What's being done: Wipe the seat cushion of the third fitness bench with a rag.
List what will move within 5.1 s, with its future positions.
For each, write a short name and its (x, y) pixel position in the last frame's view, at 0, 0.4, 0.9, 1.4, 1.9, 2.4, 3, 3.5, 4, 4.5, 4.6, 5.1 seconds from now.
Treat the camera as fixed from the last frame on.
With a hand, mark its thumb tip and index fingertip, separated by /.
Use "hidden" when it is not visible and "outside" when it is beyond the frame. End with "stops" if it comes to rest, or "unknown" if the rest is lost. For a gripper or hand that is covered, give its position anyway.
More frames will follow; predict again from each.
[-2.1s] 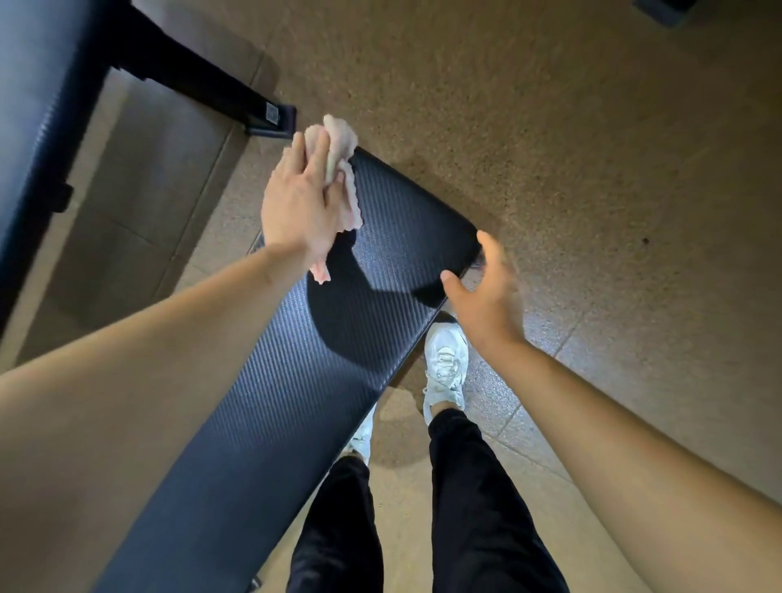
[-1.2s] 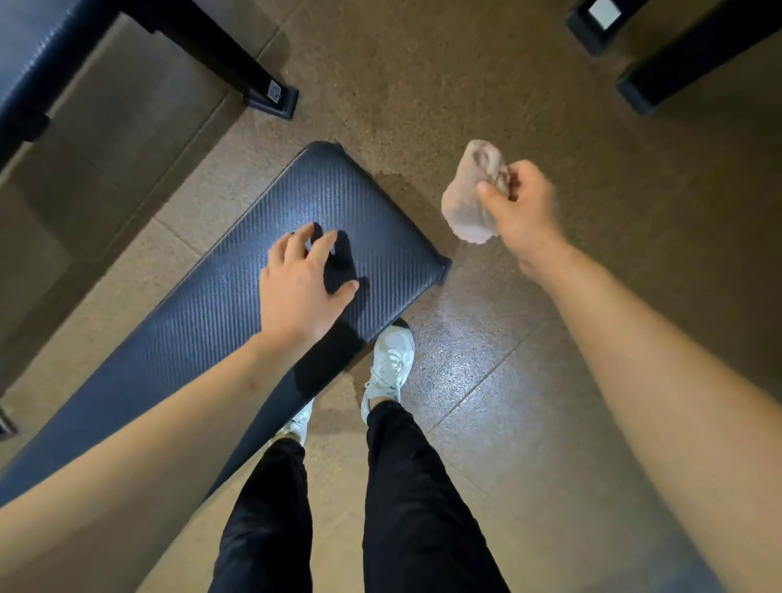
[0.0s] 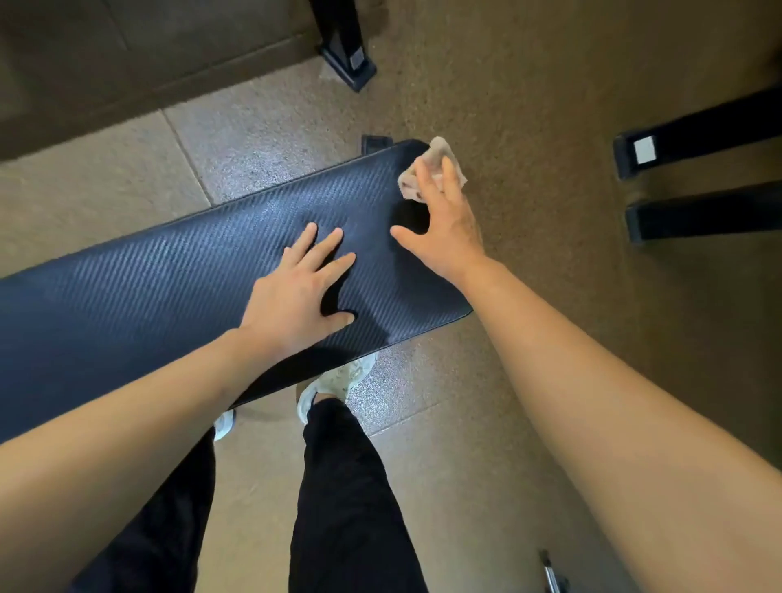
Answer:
pale pink rag: (431, 170) (346, 161) (315, 182) (203, 217) (58, 260) outside outside outside outside outside outside outside
left hand: (352, 316)/(350, 250) (302, 294)/(291, 249) (190, 317)/(145, 272) (162, 334)/(104, 280) outside outside outside outside outside outside outside outside
right hand: (393, 229)/(421, 160) (340, 241)/(326, 169) (327, 203)/(321, 167) (207, 226)/(209, 218) (77, 300)/(58, 257) outside outside outside outside outside outside outside

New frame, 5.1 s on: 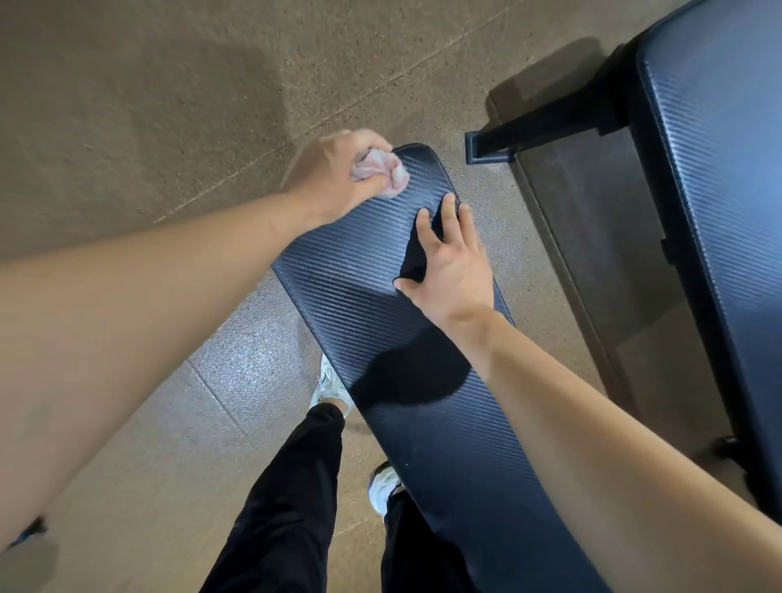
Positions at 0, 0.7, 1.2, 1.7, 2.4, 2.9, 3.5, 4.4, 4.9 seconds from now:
pale pink rag: (381, 171) (281, 252) (329, 353) (383, 445) (454, 553) (464, 571) (451, 592) outside outside
left hand: (387, 181)/(385, 151) (295, 258)/(258, 231) (307, 337)/(329, 346) (374, 431)/(388, 434) (458, 543)/(460, 548) (461, 562)/(450, 570) outside/(478, 555) outside outside
right hand: (396, 277)/(427, 207) (400, 278)/(428, 209) (425, 427)/(444, 378) (454, 476)/(463, 424) outside/(526, 573) outside/(443, 585) outside/(448, 582) outside outside

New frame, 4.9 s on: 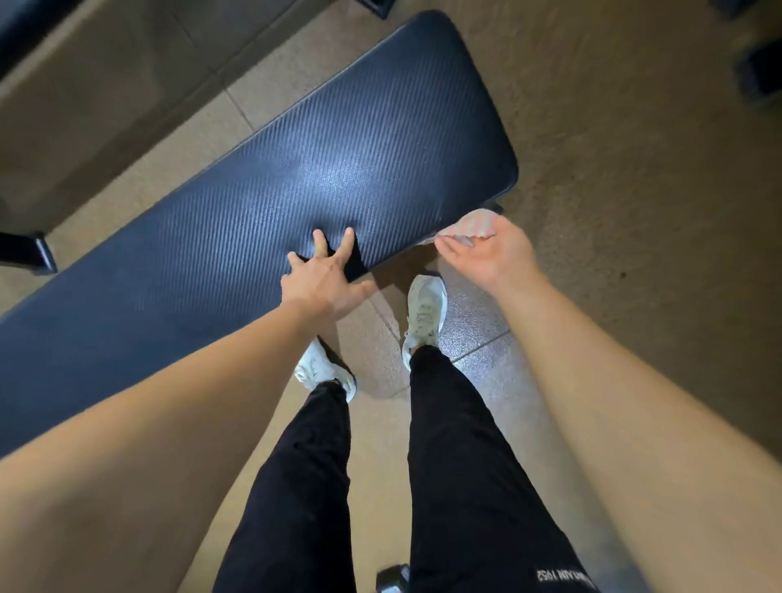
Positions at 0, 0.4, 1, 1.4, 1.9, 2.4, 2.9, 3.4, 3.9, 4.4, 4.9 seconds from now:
pale pink rag: (468, 227) (528, 175) (488, 52) outside outside hidden hidden hidden hidden hidden hidden
left hand: (374, 281)/(349, 228) (395, 237)/(365, 208) (425, 184)/(400, 119) (415, 52)/(382, 23) outside unknown
right hand: (482, 221)/(462, 232) (531, 150)/(527, 165) (497, 10)/(475, 31) outside outside unknown

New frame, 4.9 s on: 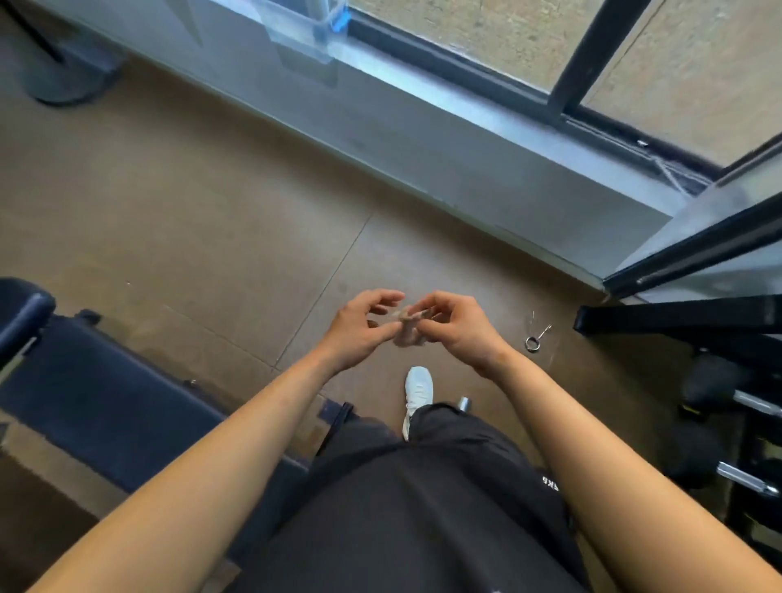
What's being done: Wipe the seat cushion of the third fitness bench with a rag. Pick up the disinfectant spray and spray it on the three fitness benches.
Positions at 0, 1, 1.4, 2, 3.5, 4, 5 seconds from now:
pale pink rag: (409, 328) (335, 19) outside (361, 8) hidden hidden hidden
white spray bottle with teal label: hidden outside outside outside outside (10, 60) outside
left hand: (401, 325)/(402, 300) (309, 39)/(306, 33) outside outside outside (6, 15)/outside outside
right hand: (419, 326)/(410, 316) (361, 5)/outside outside (371, 16)/(373, 22) outside outside outside

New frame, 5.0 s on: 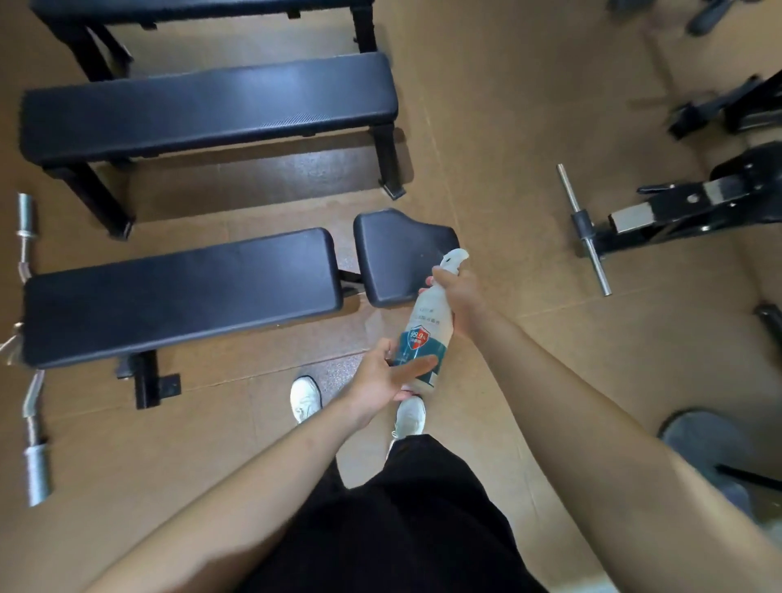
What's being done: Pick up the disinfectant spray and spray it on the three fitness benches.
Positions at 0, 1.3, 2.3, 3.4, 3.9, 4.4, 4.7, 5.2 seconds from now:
white spray bottle with teal label: (429, 328) (385, 300) (203, 337) (70, 298) (47, 318) (79, 319) (134, 297) (223, 277)
left hand: (435, 359)/(415, 352) (387, 305)/(372, 312) (168, 375)/(177, 371) (34, 293)/(42, 306) outside/(13, 334) (33, 327)/(48, 337) (113, 297)/(114, 309) (231, 270)/(221, 284)
right hand: (432, 273)/(435, 275) (368, 252)/(372, 256) (119, 309)/(133, 307) outside outside outside (7, 311)/(24, 297) (120, 273)/(130, 264)

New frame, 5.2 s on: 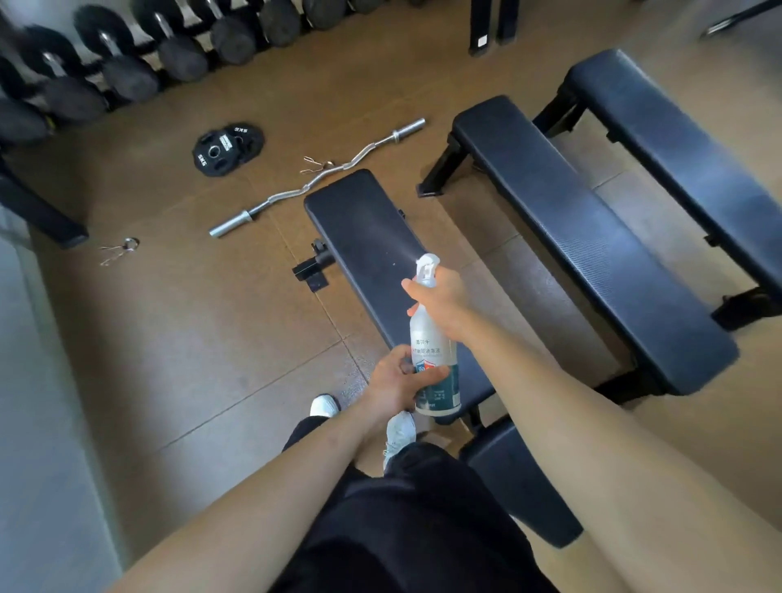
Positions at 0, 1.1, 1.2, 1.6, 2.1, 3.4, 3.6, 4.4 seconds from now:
white spray bottle with teal label: (433, 344) outside outside outside outside outside outside outside
left hand: (446, 374)/(428, 360) outside outside outside outside outside outside outside
right hand: (405, 283)/(416, 285) (471, 498)/(484, 497) (494, 507)/(505, 512) (614, 586)/(626, 591) outside outside outside (781, 266)/outside

